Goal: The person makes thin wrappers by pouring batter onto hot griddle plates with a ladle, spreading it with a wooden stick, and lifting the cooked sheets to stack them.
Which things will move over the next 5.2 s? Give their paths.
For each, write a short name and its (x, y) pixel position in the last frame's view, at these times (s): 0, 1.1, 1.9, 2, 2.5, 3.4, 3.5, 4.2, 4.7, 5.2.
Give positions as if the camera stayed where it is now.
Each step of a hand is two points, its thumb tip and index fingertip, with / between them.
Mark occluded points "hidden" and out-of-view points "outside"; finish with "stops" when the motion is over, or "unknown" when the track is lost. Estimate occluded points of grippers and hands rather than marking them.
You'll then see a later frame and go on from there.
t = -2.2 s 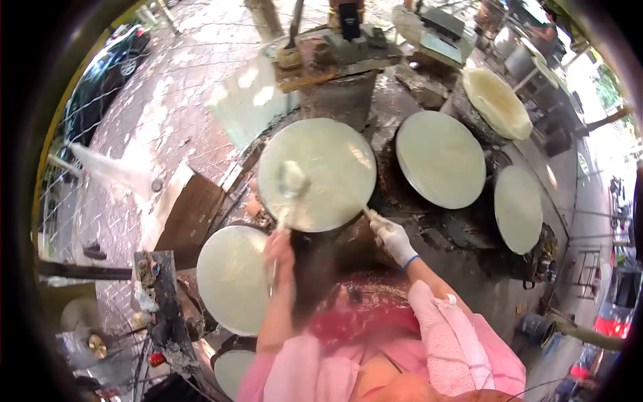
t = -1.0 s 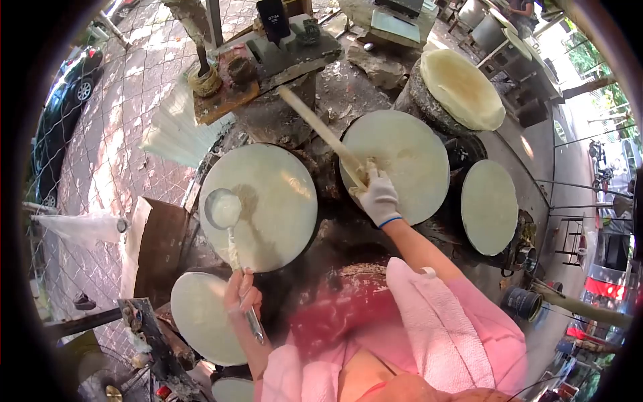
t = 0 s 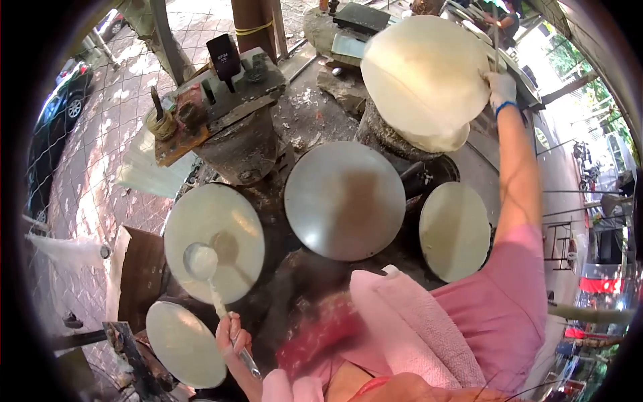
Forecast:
metal ladle: (214, 291) outside outside outside outside outside outside (381, 194) (292, 185) (259, 229)
flat wooden spreading stick: (496, 55) (369, 273) outside outside outside (398, 338) (420, 304) (407, 204) (399, 199) (369, 188)
thin round wrapper sheet: (425, 78) (421, 111) stops
left hand: (220, 318)/(232, 317) outside outside outside outside outside outside (387, 205)/(386, 212) (300, 221)/(293, 217) (275, 267)/(272, 267)
right hand: (481, 72)/(481, 67) (392, 293)/(387, 275) outside outside (450, 401)/(439, 401) (436, 344)/(431, 332) (447, 325)/(444, 312) (416, 247)/(422, 233) (396, 240)/(399, 232) (387, 231)/(384, 225)

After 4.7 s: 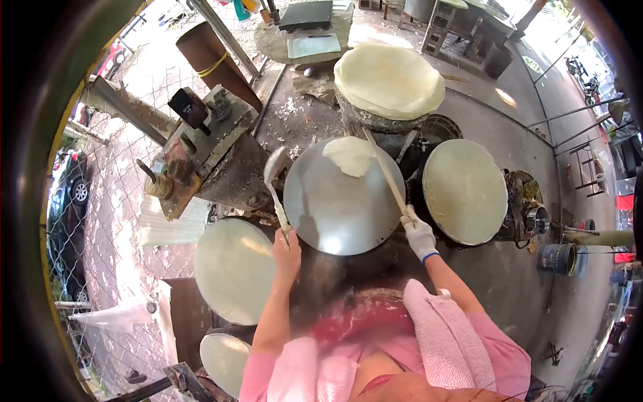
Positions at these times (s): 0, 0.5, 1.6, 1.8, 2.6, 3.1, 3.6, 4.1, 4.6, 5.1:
metal ladle: (277, 201) (266, 248) (286, 269) (288, 272) (288, 247) (324, 264) (252, 282) (263, 300) (306, 303) (318, 285)
flat wooden spreading stick: (389, 178) (357, 177) (352, 163) (350, 194) (359, 200) (370, 218) (307, 234) (357, 251) (387, 208) (374, 158)
left hand: (294, 232)/(289, 229) (289, 278)/(287, 279) (313, 286)/(316, 292) (314, 287)/(317, 294) (307, 268)/(304, 274) (333, 297)/(326, 299) (274, 312)/(273, 311) (288, 327)/(290, 329) (333, 324)/(334, 327) (343, 311)/(344, 313)
right hand: (398, 220)/(401, 210) (386, 214)/(384, 208) (394, 178)/(386, 173) (399, 189)/(390, 187) (404, 181)/(394, 180) (419, 212)/(409, 209) (321, 259)/(324, 264) (366, 264)/(376, 266) (410, 230)/(415, 232) (401, 186)/(408, 169)

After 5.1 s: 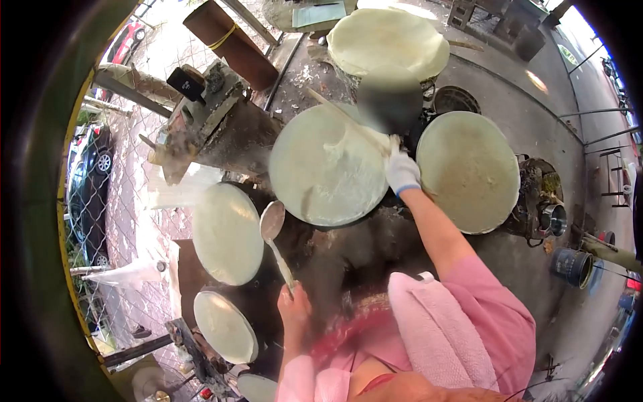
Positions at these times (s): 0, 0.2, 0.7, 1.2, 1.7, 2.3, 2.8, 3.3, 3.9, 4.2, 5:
metal ladle: (277, 253) (280, 253) (299, 203) (323, 173) (285, 186) (343, 196) (439, 222) (396, 229) (313, 200) (289, 191) (451, 167)
flat wooden spreading stick: (357, 126) (340, 114) (390, 160) (356, 189) (354, 199) (516, 254) (531, 208) (505, 95) outside (343, 47) (462, 76)
thin round wrapper sheet: (468, 172) (468, 172) (468, 172) (468, 172) (468, 172) (468, 172) (468, 172) (476, 170) (470, 14) (379, 19) (389, 45)
left hand: (298, 283)/(300, 285) (299, 283)/(301, 285) (312, 223)/(313, 229) (327, 185)/(327, 190) (273, 198)/(283, 200) (315, 213)/(335, 219) (412, 259)/(440, 257) (377, 265)/(402, 261) (307, 226)/(328, 229) (287, 220)/(305, 224) (457, 202)/(466, 207)
right hand: (386, 157)/(397, 138) (366, 153)/(373, 132) (404, 207)/(402, 198) (367, 241)/(366, 231) (362, 230)/(361, 222) (497, 297)/(513, 292) (530, 231)/(538, 218) (523, 169)/(526, 155) outside (375, 36)/(366, 28) (498, 124)/(500, 104)

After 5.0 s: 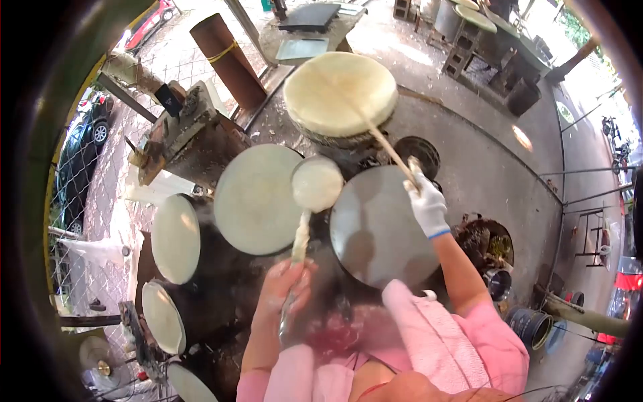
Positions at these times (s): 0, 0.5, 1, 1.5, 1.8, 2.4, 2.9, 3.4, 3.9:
metal ladle: (303, 229) (414, 215) (339, 226) (310, 260) (312, 267) (317, 304) (312, 293) (348, 290) (309, 313)
flat wooden spreading stick: (377, 134) (454, 228) (433, 230) (396, 223) (402, 221) (414, 199) (396, 231) (402, 257) (361, 273)
left hand: (299, 260)/(313, 267) (410, 241)/(402, 235) (347, 266)/(343, 268) (318, 295)/(316, 298) (330, 302)/(331, 302) (342, 327)/(344, 331) (332, 315)/(330, 318) (350, 321)/(344, 322) (329, 344)/(328, 343)
right hand: (410, 185)/(416, 164) (458, 280)/(467, 268) (433, 274)/(437, 264) (417, 269)/(419, 258) (428, 262)/(425, 253) (445, 230)/(439, 223) (441, 239)/(434, 233) (448, 260)/(439, 256) (370, 295)/(363, 300)

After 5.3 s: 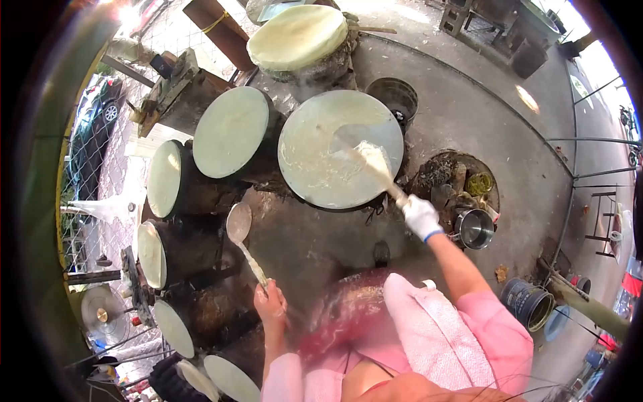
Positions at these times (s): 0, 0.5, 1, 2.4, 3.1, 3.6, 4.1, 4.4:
metal ladle: (249, 257) (254, 260) (264, 240) (317, 190) (175, 300) (173, 358) (190, 377) (195, 384)
flat wooden spreading stick: (377, 171) (373, 127) (400, 145) (342, 196) (266, 230) (163, 301) (145, 294) (118, 304)
thin round wrapper sheet: (152, 254) (152, 254) (152, 254) (152, 254) (152, 254) (152, 254) (145, 261) (121, 273)
left hand: (271, 279)/(274, 284) (277, 282)/(280, 284) (285, 266)/(289, 269) (322, 190)/(324, 194) (182, 313)/(187, 313) (181, 365)/(180, 360) (195, 380)/(189, 373) (199, 387)/(196, 381)
right hand: (399, 198)/(407, 203) (408, 152)/(412, 140) (409, 186)/(410, 177) (363, 232)/(361, 227) (266, 261)/(269, 246) (164, 277)/(155, 280) (137, 266)/(135, 269) (108, 280)/(107, 284)

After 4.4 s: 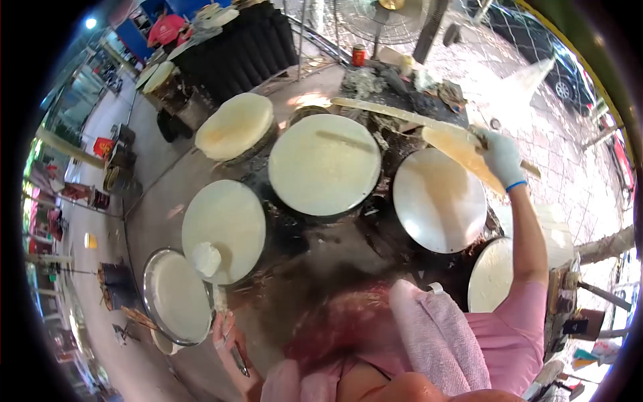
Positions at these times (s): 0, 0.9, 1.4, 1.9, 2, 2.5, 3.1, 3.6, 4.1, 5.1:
metal ladle: (218, 294) (171, 310) (177, 292) (172, 270) (172, 269) (173, 253) (177, 260) (177, 263) (173, 274) (168, 266)
flat wooden spreading stick: (422, 121) (229, 53) (258, 85) (265, 123) (278, 135) (378, 224) (338, 260) (328, 256) (282, 214) (276, 107)
thin round wrapper sheet: (462, 153) (212, 120) (229, 124) (221, 130) stops
thin round wrapper sheet: (323, 164) (323, 164) (323, 164) (323, 164) (323, 164) (323, 164) (323, 164) (323, 164) (323, 164) (316, 123)
left hand: (215, 318)/(226, 313) (176, 323)/(181, 318) (182, 308)/(187, 302) (173, 287)/(180, 282) (172, 285)/(180, 283) (169, 270)/(177, 269) (173, 277)/(182, 275) (177, 279)/(184, 280) (172, 291)/(179, 291) (167, 286)/(174, 281)
right hand: (479, 148)/(473, 133) (225, 77)/(231, 75) (256, 100)/(263, 97) (284, 149)/(292, 138) (301, 173)/(314, 161) (376, 275)/(392, 263) (347, 308)/(360, 296) (353, 304)/(364, 284) (316, 216)/(305, 194) (331, 108)/(317, 97)

